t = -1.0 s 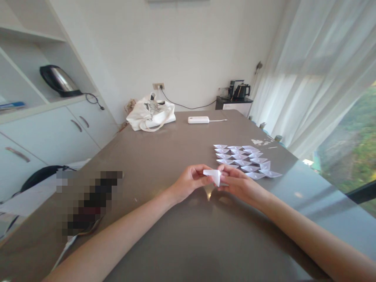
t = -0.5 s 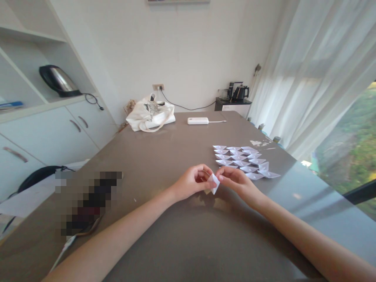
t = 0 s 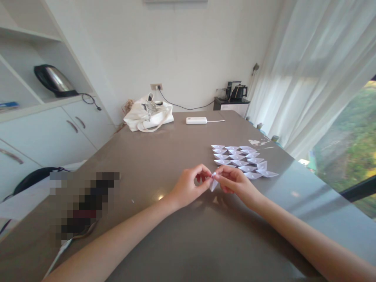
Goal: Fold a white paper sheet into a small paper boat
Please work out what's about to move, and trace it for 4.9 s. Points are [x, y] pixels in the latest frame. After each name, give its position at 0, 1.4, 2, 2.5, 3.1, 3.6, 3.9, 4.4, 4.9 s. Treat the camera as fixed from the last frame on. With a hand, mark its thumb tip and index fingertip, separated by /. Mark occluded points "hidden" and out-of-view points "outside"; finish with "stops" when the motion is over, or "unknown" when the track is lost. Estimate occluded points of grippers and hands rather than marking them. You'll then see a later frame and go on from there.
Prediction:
left hand: [214, 180]/[212, 180] [213, 177]/[210, 177] [211, 180]/[209, 184] [213, 184]/[214, 184] [212, 176]/[211, 181] [214, 177]/[214, 175] [217, 181]/[213, 171] [213, 177]/[212, 171] [213, 177]/[210, 178]

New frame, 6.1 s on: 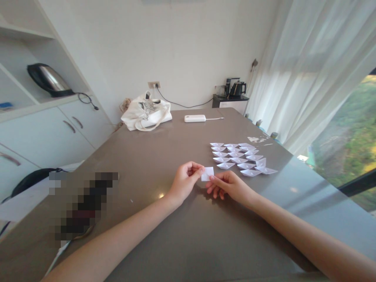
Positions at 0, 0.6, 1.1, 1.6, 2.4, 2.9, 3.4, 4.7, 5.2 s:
small folded white paper: [207, 174] [213, 178] [213, 178] [216, 175] [208, 187] [209, 186] [207, 186] stops
left hand: [207, 169]/[204, 171] [212, 173]/[209, 175] [211, 171]/[208, 174] [215, 177]/[211, 177] [207, 190]/[205, 191] [207, 188]/[205, 190] [204, 182]/[203, 186] [202, 183]/[201, 187] [200, 183]/[203, 182]
right hand: [208, 177]/[207, 189] [206, 185]/[209, 193] [211, 175]/[213, 191] [216, 169]/[220, 183] [213, 190]/[211, 192] [212, 184]/[209, 186] [212, 182]/[214, 186] [212, 180]/[214, 185] [212, 182]/[214, 180]

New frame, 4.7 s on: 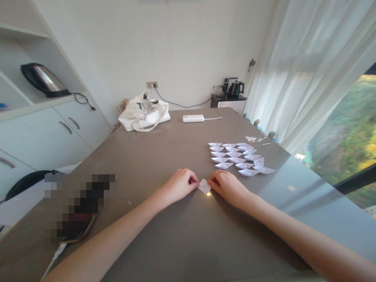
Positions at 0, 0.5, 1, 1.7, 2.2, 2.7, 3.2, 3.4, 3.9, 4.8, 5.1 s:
small folded white paper: [204, 186] [204, 187] [204, 187] [204, 188] [205, 187] [204, 186] [205, 185] [206, 179] [208, 177] [207, 170] [207, 172]
left hand: [200, 184]/[200, 188] [198, 184]/[201, 182] [198, 183]/[205, 184] [202, 183]/[204, 184] [199, 185]/[205, 183] [197, 181]/[203, 178] [204, 183]/[206, 181] [204, 179]/[204, 176] [208, 175]/[207, 171] stops
right hand: [211, 180]/[213, 185] [210, 182]/[212, 180] [211, 180]/[211, 182] [208, 183]/[210, 186] [216, 184]/[218, 188] [216, 185]/[218, 187] [210, 182]/[210, 180] [210, 179]/[211, 171] [210, 178]/[206, 173] [212, 174]/[208, 169] [212, 173]/[209, 170]

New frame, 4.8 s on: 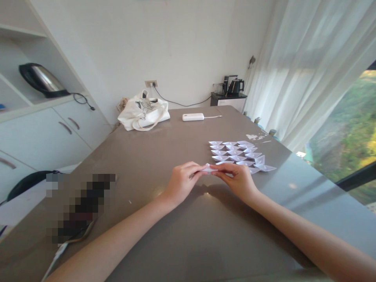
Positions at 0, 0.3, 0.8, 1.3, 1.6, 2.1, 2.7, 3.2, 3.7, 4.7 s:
small folded white paper: [207, 168] [208, 170] [209, 170] [209, 170] [209, 170] [208, 171] [208, 173] [208, 176] [208, 174] [209, 170]
left hand: [207, 173]/[210, 168] [206, 174]/[209, 169] [208, 172]/[208, 171] [207, 170]/[206, 172] [208, 170]/[206, 171] [210, 171]/[212, 172] [209, 170]/[209, 175] [210, 172]/[207, 176] [209, 171]/[207, 176] [205, 169]/[202, 179]
right hand: [213, 172]/[209, 167] [213, 171]/[210, 168] [212, 170]/[210, 169] [213, 168]/[211, 167] [213, 168]/[211, 168] [211, 171]/[209, 171] [212, 170]/[210, 173] [210, 170]/[211, 180] [208, 174]/[210, 184] [210, 174]/[214, 182]

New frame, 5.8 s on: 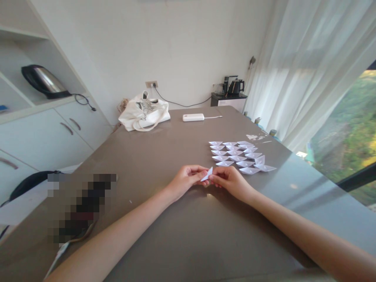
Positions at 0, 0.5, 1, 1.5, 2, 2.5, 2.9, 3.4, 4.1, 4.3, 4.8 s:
left hand: [208, 173]/[211, 175] [212, 179]/[209, 173] [211, 177]/[207, 173] [211, 177]/[209, 171] [211, 175]/[210, 171] [212, 178]/[208, 174] [210, 177]/[207, 173] [210, 174]/[207, 176] stops
right hand: [208, 177]/[210, 184] [209, 175]/[210, 177] [208, 176]/[209, 176] [208, 179]/[210, 174] [209, 174]/[209, 173] [210, 176]/[209, 177] [207, 181]/[209, 173] [206, 181]/[208, 174] [205, 181]/[212, 190] [204, 183]/[208, 191] [208, 176]/[213, 188]

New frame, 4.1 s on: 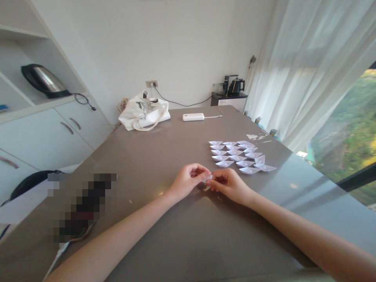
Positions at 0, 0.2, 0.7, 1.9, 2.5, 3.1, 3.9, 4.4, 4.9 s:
small folded white paper: [208, 179] [207, 180] [209, 174] [208, 180] [209, 172] [208, 167] [209, 171] stops
left hand: [211, 173]/[209, 175] [211, 173]/[207, 179] [209, 173]/[206, 180] [210, 178]/[208, 180] [203, 167]/[202, 171] [202, 162]/[200, 166] [211, 174]/[208, 176] [211, 172]/[204, 167] [208, 171]/[206, 176]
right hand: [205, 181]/[211, 190] [204, 183]/[208, 191] [208, 176]/[213, 187] [213, 178]/[211, 180] [216, 171]/[218, 171] [217, 163]/[221, 167] [210, 174]/[209, 174] stops

